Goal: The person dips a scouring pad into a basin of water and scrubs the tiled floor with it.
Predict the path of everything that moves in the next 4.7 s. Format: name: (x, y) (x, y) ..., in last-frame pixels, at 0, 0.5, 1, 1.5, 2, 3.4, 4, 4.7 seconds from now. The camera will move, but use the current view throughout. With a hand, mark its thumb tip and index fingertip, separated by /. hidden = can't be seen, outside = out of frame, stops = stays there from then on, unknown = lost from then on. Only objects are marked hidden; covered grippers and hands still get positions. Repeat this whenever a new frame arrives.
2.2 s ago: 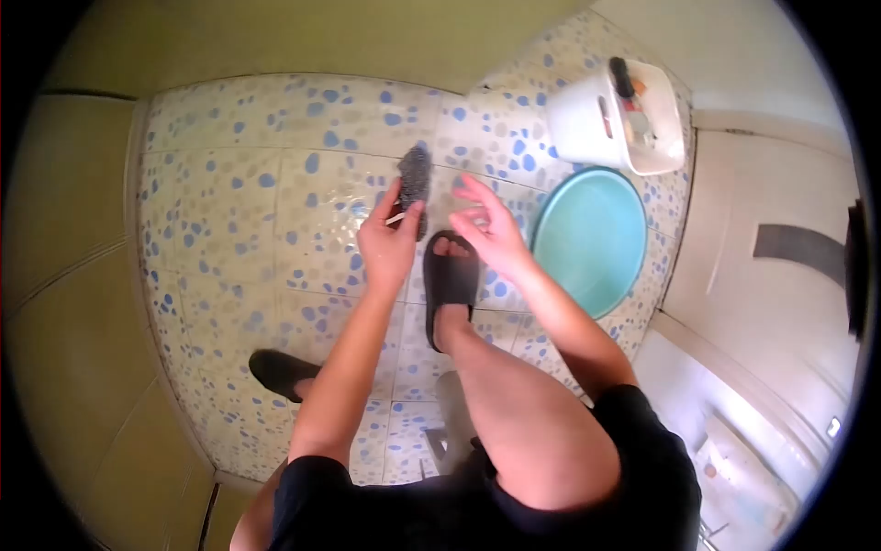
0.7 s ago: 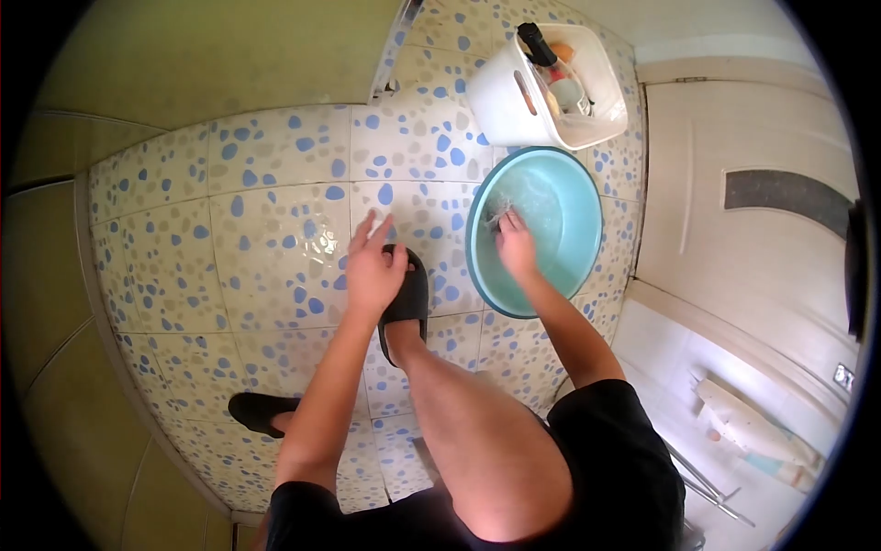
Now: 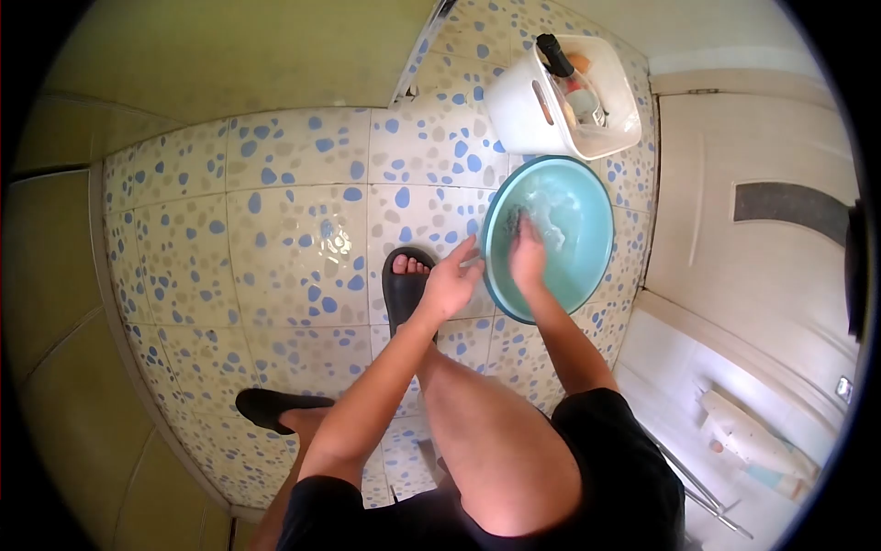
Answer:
dark gray scouring pad: (518, 226) (545, 234) (443, 183) (379, 139) (305, 197) (266, 141) (232, 152) (224, 272)
left hand: (480, 264)/(471, 239) (473, 256)/(469, 233) (309, 280)/(277, 259) (285, 329)/(238, 330) (283, 330)/(239, 332) (278, 335)/(243, 333) stops
right hand: (522, 236)/(524, 212) (553, 226)/(550, 219) (451, 189)/(444, 162) (379, 155)/(383, 120) (327, 203)/(300, 189) (276, 150)/(264, 128) (240, 165)/(225, 146) (241, 267)/(218, 266)

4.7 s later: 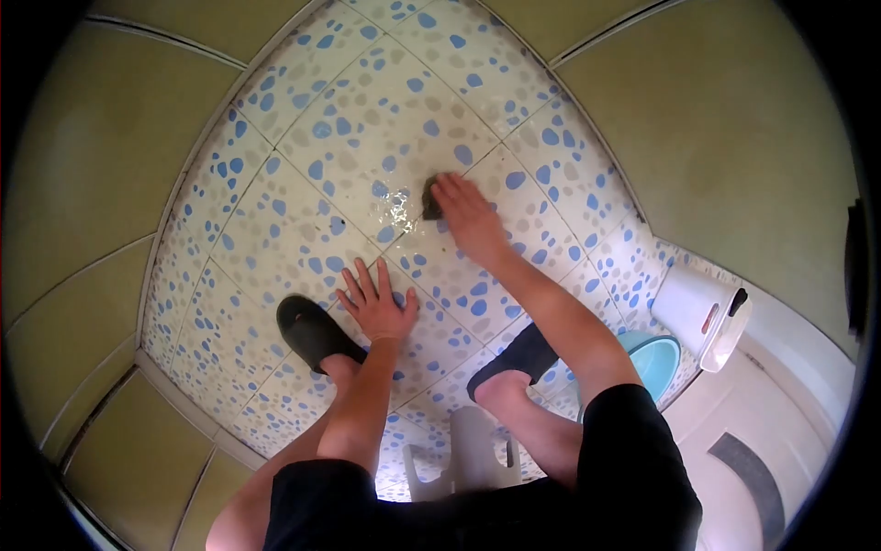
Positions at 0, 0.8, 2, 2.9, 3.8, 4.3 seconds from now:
dark gray scouring pad: (436, 198) (541, 138) (496, 283) (611, 233) (636, 246) (555, 248)
right hand: (456, 213)/(438, 188) (545, 153)/(549, 128) (522, 292)/(505, 273) (613, 260)/(618, 237) (636, 264)/(644, 247) (560, 269)/(564, 248)

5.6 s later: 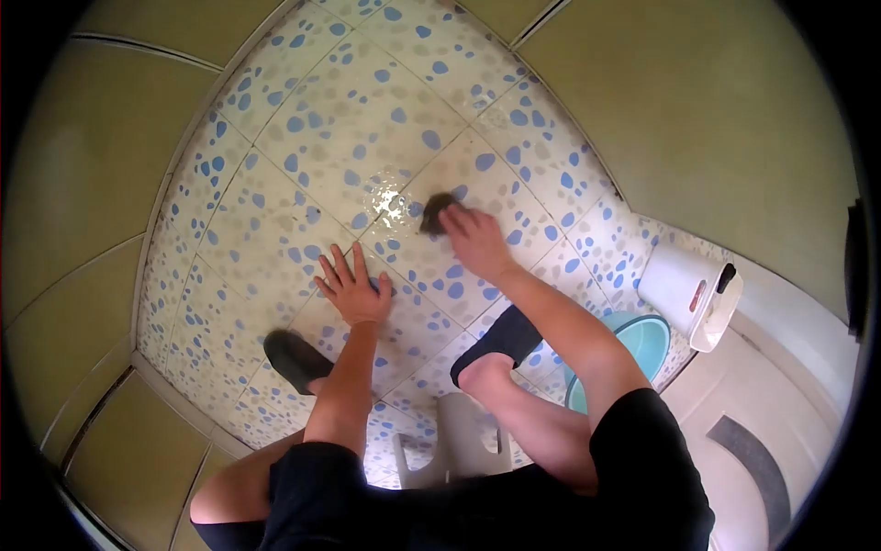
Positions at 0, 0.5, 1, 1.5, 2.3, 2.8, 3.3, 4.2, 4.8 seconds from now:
dark gray scouring pad: (440, 215) (408, 141) (445, 97) (399, 93) (417, 94) (335, 131) (286, 166) (321, 116) (244, 153)
left hand: (382, 274)/(356, 242) (381, 273)/(355, 243) (340, 291)/(308, 269) (307, 297)/(271, 288) stops
right hand: (457, 235)/(445, 214) (427, 164)/(411, 134) (452, 120)/(450, 88) (411, 112)/(407, 82) (422, 114)/(422, 84) (355, 148)/(337, 121) (314, 176)/(286, 157) (344, 128)/(324, 108) (271, 148)/(252, 135)

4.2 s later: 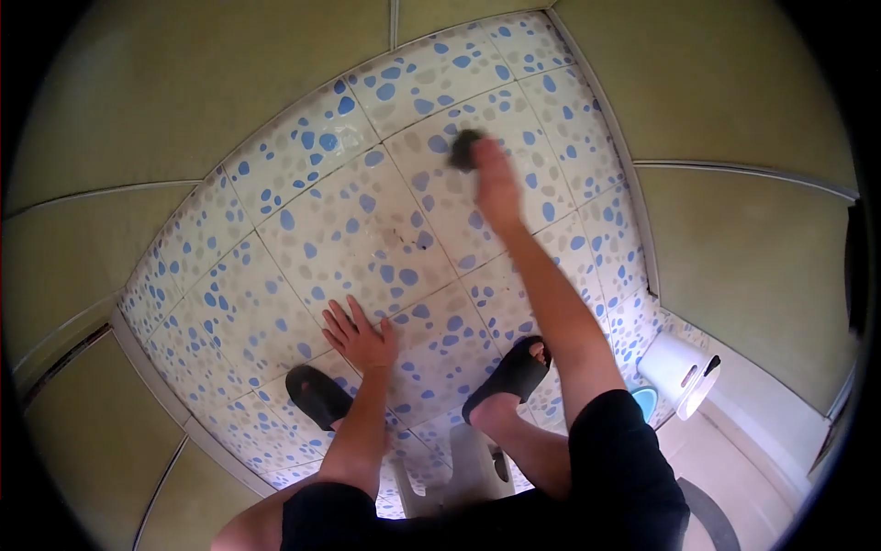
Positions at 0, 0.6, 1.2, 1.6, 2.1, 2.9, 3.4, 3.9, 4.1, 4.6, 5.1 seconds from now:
dark gray scouring pad: (469, 150) (376, 148) (487, 90) (542, 91) (413, 66) (317, 210) (304, 216) (315, 198) (292, 293) (331, 193) (326, 282)
right hand: (487, 171)/(477, 145) (408, 157)/(393, 133) (495, 112)/(494, 87) (548, 107)/(552, 90) (416, 90)/(411, 62) (341, 228)/(312, 212) (328, 233)/(303, 216) (327, 219)/(309, 196) (312, 305)/(290, 298) (341, 219)/(329, 196) (350, 289)/(327, 280)

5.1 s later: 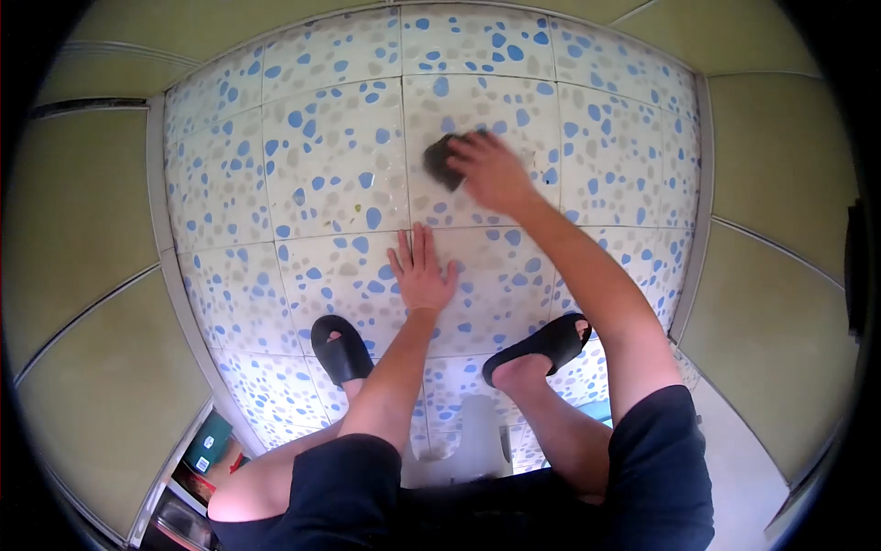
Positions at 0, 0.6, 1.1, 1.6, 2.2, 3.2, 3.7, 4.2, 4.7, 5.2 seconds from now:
dark gray scouring pad: (452, 160) (397, 205) (379, 294) (202, 315) (309, 271) (276, 237) (389, 208) (287, 210) (234, 250) (392, 177)
left hand: (451, 261)/(425, 226) (405, 252)/(401, 206) (361, 310)/(382, 297) (213, 325)/(195, 313) (312, 299)/(315, 271) (293, 255)/(283, 227) (388, 236)/(392, 207) (303, 230)/(293, 206) (249, 261)/(238, 244) (381, 201)/(390, 174)
right hand: (471, 179)/(454, 158) (485, 265)/(453, 242) (499, 276)/(478, 246) (502, 279)/(475, 247) (504, 279)/(475, 248) (514, 296)/(521, 260) (513, 296)/(521, 260) (507, 299)/(521, 259) (505, 297)/(535, 264) unknown

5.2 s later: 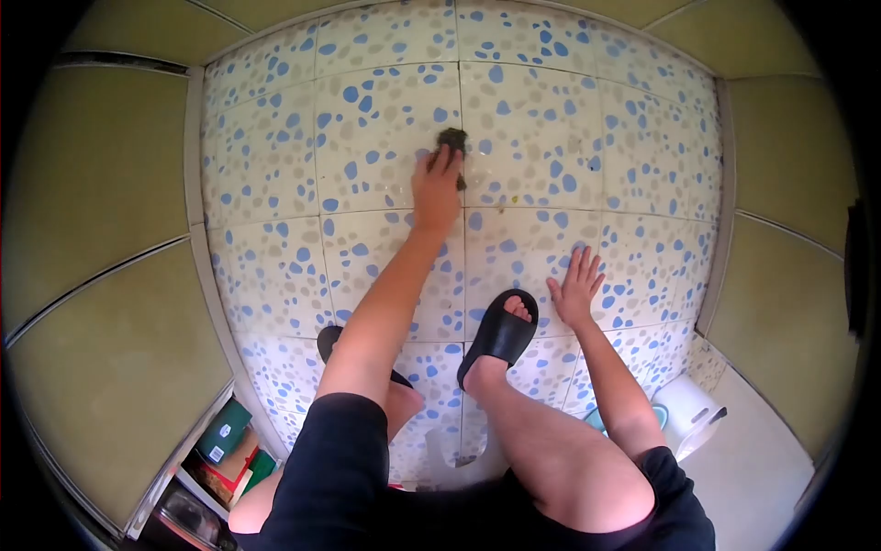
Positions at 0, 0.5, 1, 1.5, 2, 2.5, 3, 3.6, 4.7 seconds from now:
dark gray scouring pad: (450, 153) (298, 161) (367, 134) (486, 139) (253, 156) (509, 119) (265, 132) (541, 118) (318, 190)
left hand: (437, 176)/(449, 149) (306, 178)/(299, 154) (368, 157)/(375, 133) (480, 159)/(492, 139) (263, 161)/(246, 155) (495, 137)/(508, 119) (270, 144)/(256, 132) (514, 128)/(538, 114) (322, 209)/(308, 187)

